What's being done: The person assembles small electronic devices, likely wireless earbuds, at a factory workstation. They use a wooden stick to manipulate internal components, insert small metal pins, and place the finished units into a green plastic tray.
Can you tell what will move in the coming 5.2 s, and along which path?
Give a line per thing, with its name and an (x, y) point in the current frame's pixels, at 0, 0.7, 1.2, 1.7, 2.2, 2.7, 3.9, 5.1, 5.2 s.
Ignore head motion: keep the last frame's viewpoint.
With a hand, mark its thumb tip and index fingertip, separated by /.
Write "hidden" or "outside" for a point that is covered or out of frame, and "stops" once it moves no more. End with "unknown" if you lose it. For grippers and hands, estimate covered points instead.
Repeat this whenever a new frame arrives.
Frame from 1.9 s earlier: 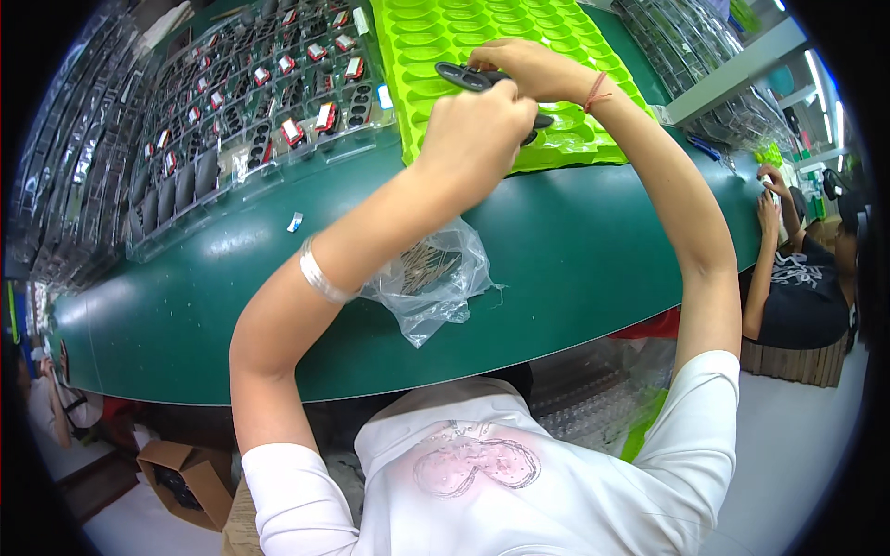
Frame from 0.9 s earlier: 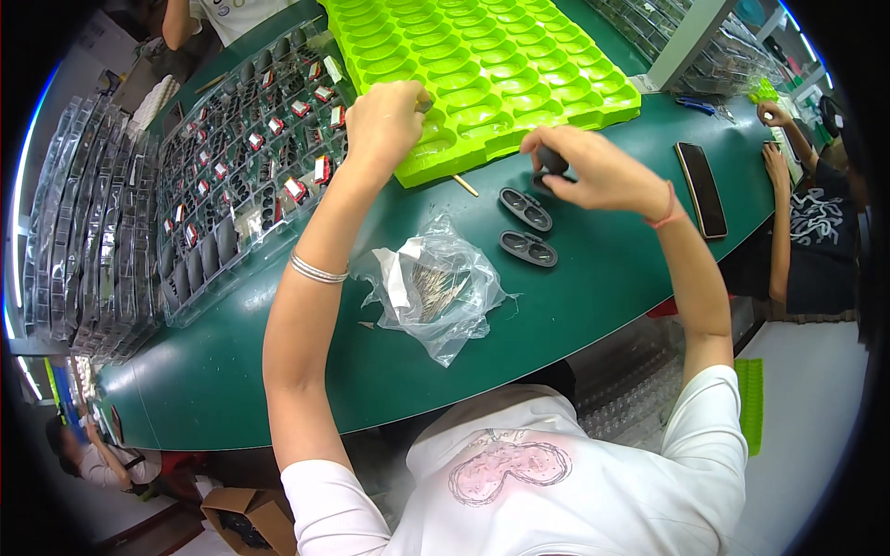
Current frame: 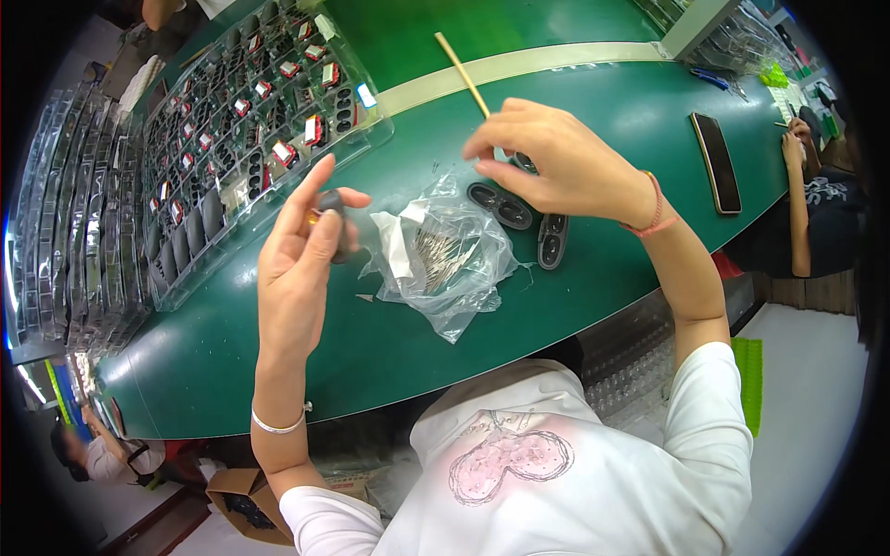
wooden stick: (463, 76) (535, 87) (540, 106) (548, 154) (543, 169) (554, 223) (439, 270) (446, 248) (447, 248)
earbud case body with battery: (331, 227) (322, 226) (323, 225) (347, 245) (355, 242) (362, 243) (393, 294) (370, 242) (370, 242)
dark grey oval case lid: (499, 204) (499, 204) (499, 204) (499, 204) (499, 204) (499, 204) (382, 218) (416, 221) (416, 220)
left hand: (329, 211)/(339, 168) (342, 242)/(320, 192) (332, 237)/(324, 199) (354, 268)/(352, 212) (340, 254)/(366, 214) (343, 249)/(373, 217) (425, 347)/(403, 269) (344, 254)/(389, 222) (343, 252)/(388, 221)
right hand: (490, 166)/(483, 159) (551, 57)/(533, 50) (563, 40)/(562, 31) (563, 158)/(540, 161) (571, 158)/(542, 170) (528, 196)/(534, 184) (420, 246)/(404, 235) (432, 243)/(399, 181) (432, 242)/(401, 179)

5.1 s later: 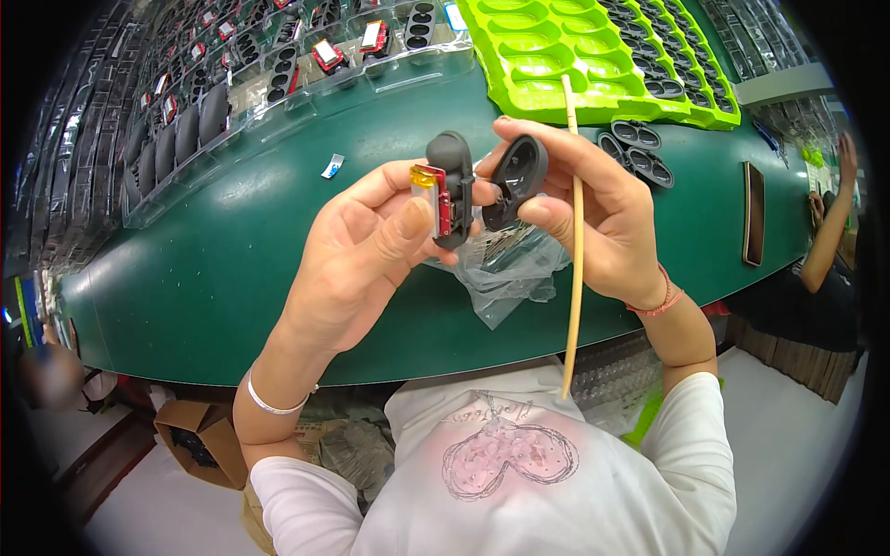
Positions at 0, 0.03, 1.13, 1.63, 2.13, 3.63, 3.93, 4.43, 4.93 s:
wooden stick: (578, 236) (581, 237) (582, 246) (579, 244) (579, 239) (576, 259) (568, 287) (575, 260) (528, 233)
earbud case body with battery: (444, 190) (444, 191) (461, 220) (460, 225) (457, 229) (448, 264) (471, 282) (464, 254) (439, 224)
dark grey oval case lid: (515, 182) (516, 181) (514, 203) (513, 201) (513, 200) (477, 233) (478, 251) (471, 220) (432, 193)
left hand: (426, 201)/(458, 170) (425, 199)/(457, 169) (440, 249)/(463, 189) (441, 255)/(456, 192) (441, 265)/(445, 205) (464, 308)/(418, 240) (484, 329)/(476, 201) (475, 286)/(443, 194) (458, 255)/(410, 187)
right hand: (517, 213)/(501, 126) (520, 212)/(503, 124) (519, 242)/(502, 149) (516, 248)/(506, 153) (514, 250)/(515, 151) (520, 301)/(490, 191) (508, 290)/(478, 223) (509, 256)/(501, 182) (510, 229)/(509, 208)

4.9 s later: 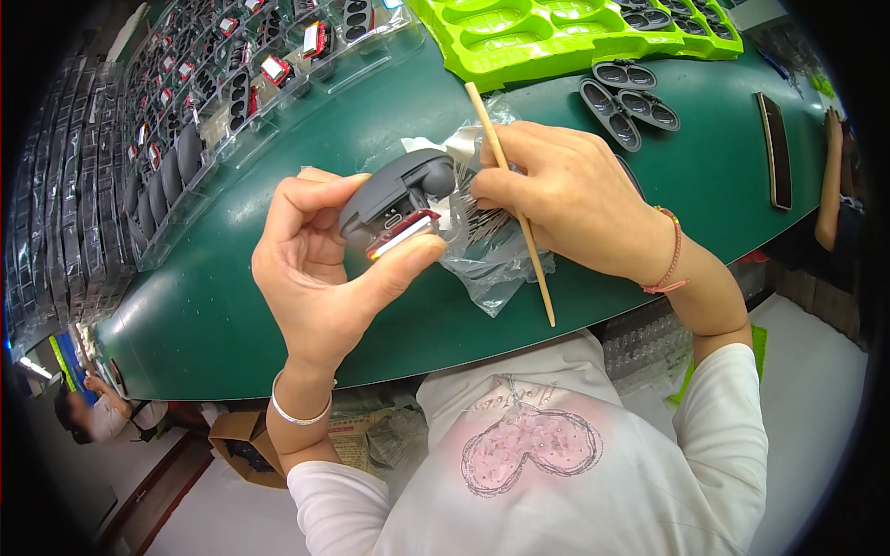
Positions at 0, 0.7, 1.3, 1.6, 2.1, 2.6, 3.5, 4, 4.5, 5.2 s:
wooden stick: (517, 206) (580, 219) (592, 233) (592, 231) (582, 230) (587, 235) (580, 113) (565, 112) (569, 112) (573, 124)
earbud case body with battery: (402, 218) (427, 231) (444, 268) (439, 266) (444, 260) (417, 235) (429, 252) (421, 243) (430, 245) (432, 243)
dark grey oval case lid: (389, 188) (421, 199) (440, 235) (435, 232) (434, 229) (405, 204) (418, 217) (410, 211) (421, 214) (423, 216)
small metal hinge pin: hidden (479, 214) (481, 231) (479, 227) (469, 227) (447, 191) (471, 204) (488, 200) (494, 205) (477, 206)
left hand: (430, 247)/(364, 186) (453, 262)/(393, 193) (476, 310)/(414, 221) (474, 308)/(414, 221) (477, 300)/(411, 220) (453, 273)/(378, 205) (454, 293)/(372, 211) (452, 286)/(370, 204) (449, 288)/(376, 207) (456, 281)/(388, 210)
right hand: (498, 204)/(489, 182) (487, 237)/(507, 199) (487, 254)/(513, 214) (487, 249)/(512, 210) (482, 229)/(507, 196) (513, 211)/(480, 130) (599, 77)/(564, 111) (583, 93)/(551, 109) (581, 108)/(552, 117) (569, 132)/(555, 130)

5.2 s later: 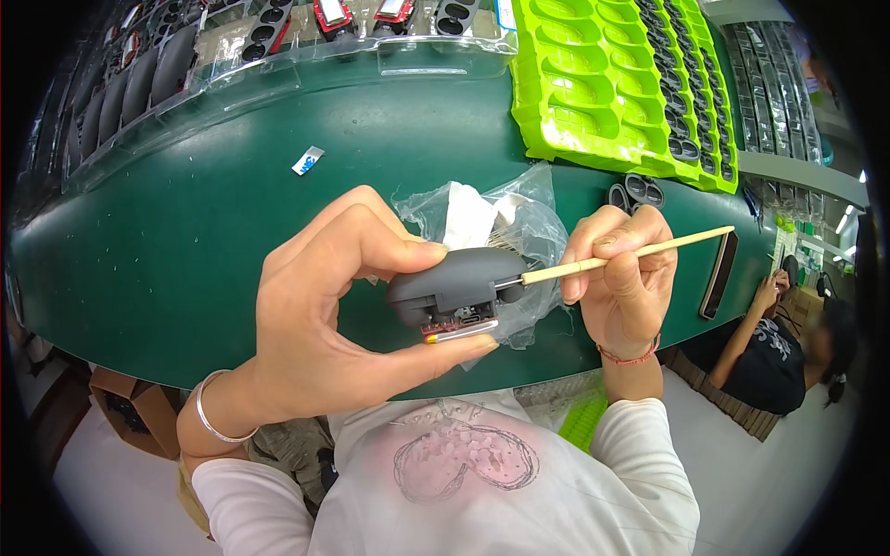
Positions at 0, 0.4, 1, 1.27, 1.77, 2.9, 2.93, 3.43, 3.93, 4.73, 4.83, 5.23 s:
wooden stick: (629, 254) (617, 244) (611, 242) (614, 246) (618, 276) (579, 305) (579, 303) (590, 301) (581, 318) (577, 306) stops
earbud case body with battery: (458, 306) (469, 313) (468, 312) (467, 312) (473, 311) (502, 305) (500, 307) (310, 63) (212, 60) hidden hidden hidden
earbud case body with battery: (264, 33) (264, 33) (264, 33) (264, 33) (264, 33) (264, 33) (264, 33) (264, 33) (264, 33) (276, 4) (305, 37) (473, 236)
dark grey oval case lid: (455, 274) (466, 279) (466, 277) (465, 277) (472, 279) (507, 287) (505, 289) (316, 41) (217, 40) stops
small metal hinge pin: (509, 282) (525, 290) (531, 282) (529, 283) hidden hidden hidden hidden hidden hidden hidden hidden
left hand: (460, 343)/(430, 261) (472, 353)/(440, 265) (478, 356)/(437, 258) (476, 356)/(440, 263) (481, 358)/(448, 267) (472, 336)/(475, 282) (472, 338)/(472, 285) (308, 106)/(266, 51) (224, 46)/(196, 44) outside/(257, 8) (275, 20)/(324, 33) (439, 228)/(455, 198)
right hand: (624, 262)/(608, 248) (634, 246)/(605, 236) (634, 236)/(602, 231) (631, 246)/(605, 239) (618, 284)/(600, 267) (511, 310)/(525, 266) (511, 311)/(525, 266) (534, 288)/(536, 237) (527, 295)/(524, 264) (527, 280)/(524, 248) stops

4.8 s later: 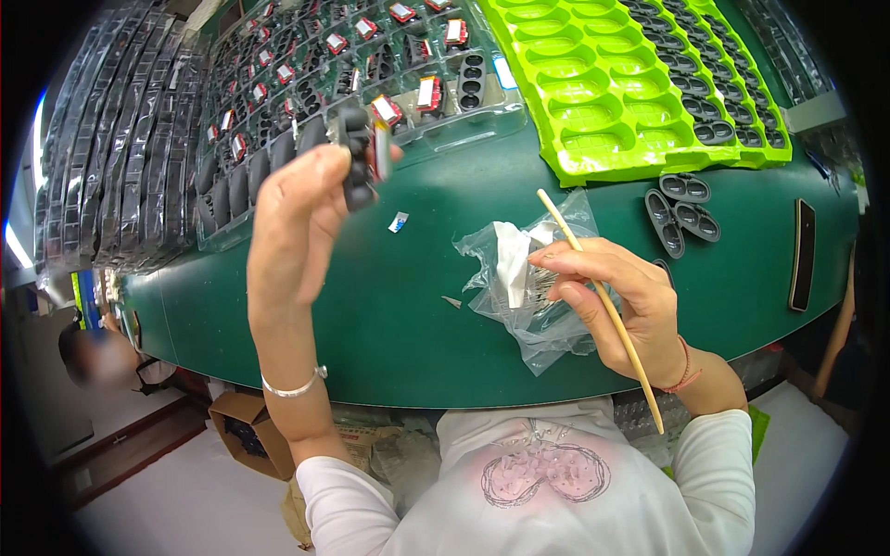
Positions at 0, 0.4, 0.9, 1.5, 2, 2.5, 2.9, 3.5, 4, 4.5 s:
wooden stick: (609, 306) (599, 301) (575, 313) (696, 334) (686, 308) (640, 267) (639, 270) (635, 285) (623, 297) (623, 301)
earbud case body with battery: (362, 153) (512, 260) (491, 262) (484, 278) (510, 279) (505, 269) (519, 291) (515, 284) stops
dark grey oval case lid: (662, 271) (662, 271) (662, 271) (661, 290) (601, 288) (561, 255) (572, 262) (566, 275) (559, 281) (561, 281)
left hand: (338, 151)/(375, 143) (481, 257)/(499, 234) (488, 292)/(474, 218) (479, 305)/(467, 229) (513, 319)/(497, 239) (496, 301)/(504, 240) (497, 308)/(514, 245) (498, 303)/(518, 237) (503, 310)/(515, 243) (491, 319)/(513, 252)
right hand: (565, 289)/(552, 262) (561, 289)/(548, 262) (552, 305)/(540, 286) (648, 338)/(678, 310) (614, 316)/(631, 289) (562, 290)/(558, 221) (566, 301)/(562, 227) (583, 297)/(559, 208) (558, 310)/(549, 225) (557, 316)/(551, 227)

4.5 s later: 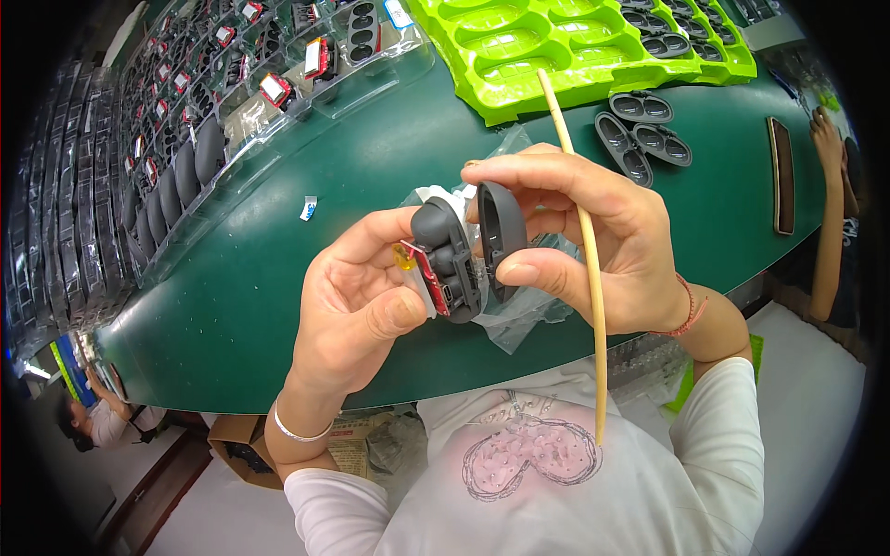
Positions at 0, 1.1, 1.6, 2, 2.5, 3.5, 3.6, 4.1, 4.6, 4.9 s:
wooden stick: (590, 253) (582, 264) (583, 256) (578, 262) (567, 306) (546, 226) (540, 224) (551, 251) (551, 249) (604, 252)
earbud case body with battery: (439, 261) (445, 288) (447, 290) (445, 301) (469, 318) (407, 280) (413, 278) (437, 265) (437, 265) (464, 299)
dark grey oval case lid: (501, 239) (497, 249) (503, 252) (493, 266) (468, 286) (400, 250) (406, 249) (430, 235) (430, 236) (460, 268)
left hand: (413, 308)/(437, 213) (433, 353)/(425, 249) (448, 345)/(420, 251) (460, 366)/(419, 273) (493, 358)/(456, 256) (439, 308)/(375, 242) (446, 309)/(384, 243) (465, 294)/(406, 228) (467, 293)/(411, 232) (493, 329)/(443, 256)
right hand: (505, 286)/(478, 172) (506, 314)/(462, 205) (513, 325)/(472, 211) (518, 337)/(463, 230) (491, 317)/(466, 264) (537, 242)/(543, 232) (536, 243)/(540, 233) (503, 303)/(524, 263) (506, 310)/(529, 267) (503, 296)/(542, 253)

